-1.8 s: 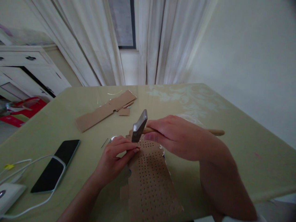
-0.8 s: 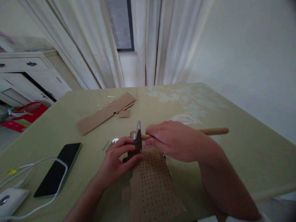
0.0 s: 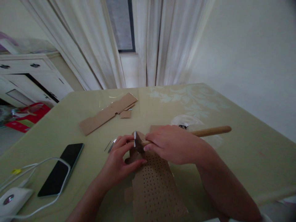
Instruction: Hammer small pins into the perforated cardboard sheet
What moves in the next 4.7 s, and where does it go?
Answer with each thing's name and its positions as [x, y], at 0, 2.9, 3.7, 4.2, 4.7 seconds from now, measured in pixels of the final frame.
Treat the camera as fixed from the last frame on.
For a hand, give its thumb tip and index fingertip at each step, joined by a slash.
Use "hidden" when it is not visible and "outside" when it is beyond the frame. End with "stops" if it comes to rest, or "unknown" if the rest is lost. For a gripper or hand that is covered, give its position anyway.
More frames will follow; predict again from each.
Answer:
hammer with wooden handle: [139, 143] hidden [145, 125] [145, 126] [146, 130]
left hand: [143, 158]/[143, 145] [139, 148]/[142, 148] [138, 148]/[143, 148] stops

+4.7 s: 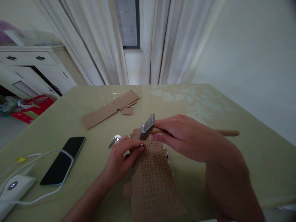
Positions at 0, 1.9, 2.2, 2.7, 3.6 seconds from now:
hammer with wooden handle: [148, 128] [149, 126] [149, 127] [147, 133] [143, 143]
left hand: [141, 147]/[144, 147] [143, 147]/[145, 147] [143, 148]/[145, 147] [144, 149]/[147, 150] [146, 154]/[147, 142]
right hand: [151, 134]/[155, 139] [150, 135]/[154, 139] [151, 135]/[152, 139] [152, 138]/[156, 142] [152, 144]/[159, 147]

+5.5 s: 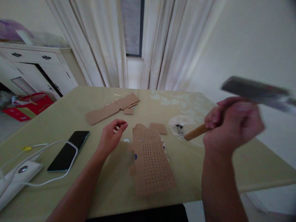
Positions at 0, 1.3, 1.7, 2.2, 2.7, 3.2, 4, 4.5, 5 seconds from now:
hammer with wooden handle: [257, 94] [221, 119] [218, 114] stops
left hand: [126, 125]/[126, 126] [142, 135]/[143, 130] [143, 137]/[143, 137] stops
right hand: [246, 102]/[227, 109] [206, 120]/[197, 126] [203, 117]/[195, 127] stops

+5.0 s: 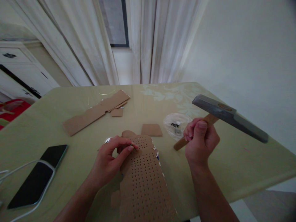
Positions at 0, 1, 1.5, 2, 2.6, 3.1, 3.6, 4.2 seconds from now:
hammer with wooden handle: [222, 113] [221, 113] [219, 114] [164, 124] [151, 126] [151, 124] [147, 134] [152, 131]
small metal pin: [136, 148] [137, 148] [136, 147] [138, 146] [141, 145] [141, 145] hidden hidden
left hand: [131, 145]/[134, 147] [134, 149]/[134, 149] [135, 149]/[135, 148] [136, 148]/[138, 146] [139, 146]/[141, 144] [140, 145]/[142, 144] [140, 146]/[142, 145] [140, 149]/[143, 147]
right hand: [202, 119]/[193, 130] [201, 119]/[192, 129] [200, 121]/[191, 131] [163, 137]/[170, 147] [156, 140]/[171, 150] [156, 141]/[169, 150] [156, 144]/[167, 154] [158, 144]/[168, 152]

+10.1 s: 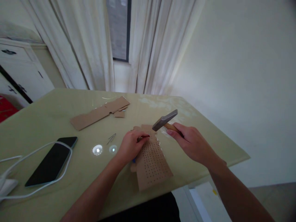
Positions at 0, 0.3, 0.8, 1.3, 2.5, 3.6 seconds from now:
hammer with wooden handle: [164, 121] [157, 126] [161, 121] [160, 124] [155, 132] [153, 134]
right hand: [167, 131]/[176, 139] [163, 134]/[171, 141] [163, 130]/[172, 138] [164, 132]/[171, 140] [161, 139]/[166, 143] [159, 140]/[164, 145]

